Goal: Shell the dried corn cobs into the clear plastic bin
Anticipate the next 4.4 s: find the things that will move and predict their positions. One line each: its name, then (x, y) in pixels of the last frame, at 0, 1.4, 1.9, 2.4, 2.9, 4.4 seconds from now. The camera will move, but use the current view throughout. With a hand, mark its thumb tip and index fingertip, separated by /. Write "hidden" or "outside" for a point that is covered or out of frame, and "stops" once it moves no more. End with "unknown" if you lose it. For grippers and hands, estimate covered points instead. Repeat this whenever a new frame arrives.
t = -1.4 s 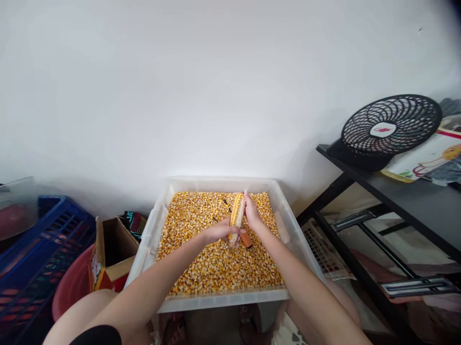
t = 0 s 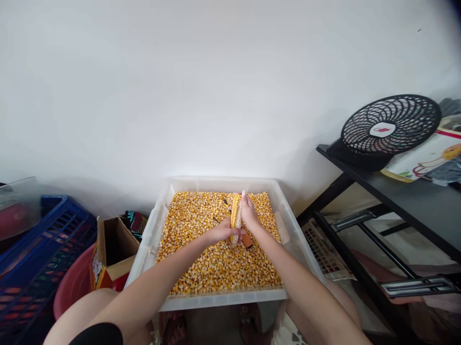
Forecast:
dried corn cob: (236, 218) (235, 218) (236, 217) (236, 218) (234, 219) (222, 216)
left hand: (246, 233)/(245, 229) (244, 233)/(241, 231) (246, 233)/(243, 228) (245, 234)/(243, 226) (238, 233)/(239, 223) (223, 231)/(225, 222)

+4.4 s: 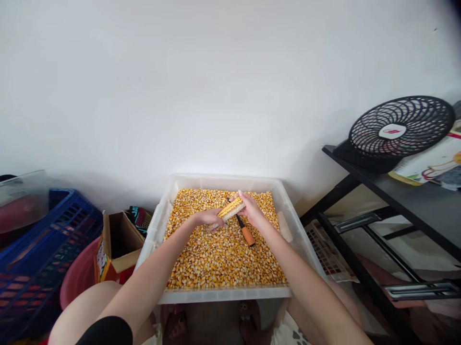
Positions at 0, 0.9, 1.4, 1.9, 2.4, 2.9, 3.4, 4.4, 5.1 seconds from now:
left hand: (226, 228)/(229, 220) (220, 230)/(223, 222) (226, 227)/(230, 218) (227, 228)/(230, 218) (231, 227)/(229, 221) (232, 221)/(230, 218) (233, 220)/(232, 217) (232, 220)/(235, 212) (233, 219)/(234, 210)
right hand: (240, 195)/(237, 197) (234, 202)/(230, 200) (240, 195)/(236, 196) (237, 197)/(236, 197) (237, 197)/(231, 197) (236, 197)/(232, 195) (240, 194)/(235, 194) stops

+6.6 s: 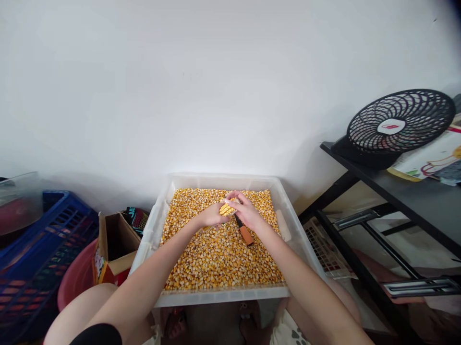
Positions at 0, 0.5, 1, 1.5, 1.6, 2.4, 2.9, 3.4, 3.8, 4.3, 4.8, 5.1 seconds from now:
left hand: (228, 220)/(231, 212) (228, 220)/(230, 213) (227, 220)/(229, 214) (227, 218)/(231, 207) (227, 218)/(231, 207) (227, 218)/(230, 204) (226, 216)/(228, 201) stops
right hand: (231, 202)/(231, 196) (229, 204)/(229, 196) (232, 198)/(230, 196) (233, 199)/(229, 193) (232, 200)/(230, 192) (237, 199)/(233, 187) (235, 198)/(231, 190) (235, 200)/(234, 189) (241, 194)/(236, 186) (239, 198)/(236, 186) (235, 201)/(232, 189) (230, 202)/(229, 193)

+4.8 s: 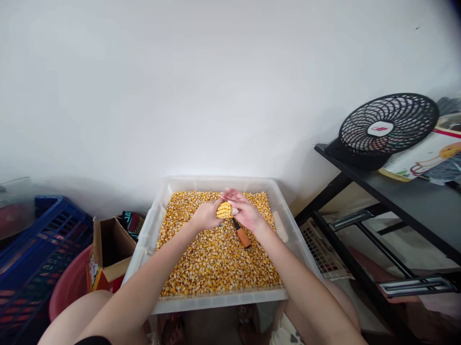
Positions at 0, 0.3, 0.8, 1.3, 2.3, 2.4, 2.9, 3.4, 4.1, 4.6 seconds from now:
left hand: (222, 217)/(226, 201) (222, 219)/(224, 202) (222, 218)/(225, 201) (222, 217)/(225, 202) (222, 218)/(225, 205) (223, 218)/(225, 205) (223, 219)/(225, 205) (223, 221)/(225, 208) stops

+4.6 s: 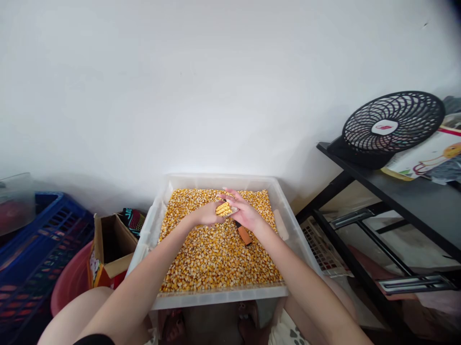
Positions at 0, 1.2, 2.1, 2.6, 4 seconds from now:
right hand: (229, 204)/(226, 191) (226, 209)/(224, 193) (228, 205)/(224, 191) (229, 202)/(227, 189) (238, 199)/(238, 186)

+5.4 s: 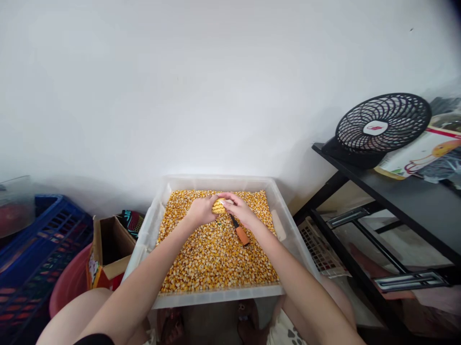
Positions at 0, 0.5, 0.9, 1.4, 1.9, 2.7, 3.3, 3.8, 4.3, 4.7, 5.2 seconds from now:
dried corn cob: (218, 208) (215, 216) (222, 206) (218, 201) (216, 206) (212, 206) (212, 214) (212, 217) (209, 215) stops
left hand: (216, 213)/(220, 197) (226, 202)/(228, 210) (222, 196)/(227, 194) (216, 192)/(222, 190) (212, 195)/(218, 196) (207, 193)/(215, 196) (206, 207)/(214, 205) (206, 210)/(217, 210) (202, 209)/(215, 219) (204, 206)/(214, 219) (199, 208)/(211, 218)
right hand: (223, 203)/(221, 195) (228, 195)/(227, 194) (226, 194)/(221, 191) (221, 191)/(215, 188) (216, 196)/(213, 190) (218, 197)/(209, 199) (219, 213)/(210, 209) (217, 220)/(210, 216) (216, 224)/(207, 223) (216, 223)/(209, 219) (215, 227)/(212, 217)

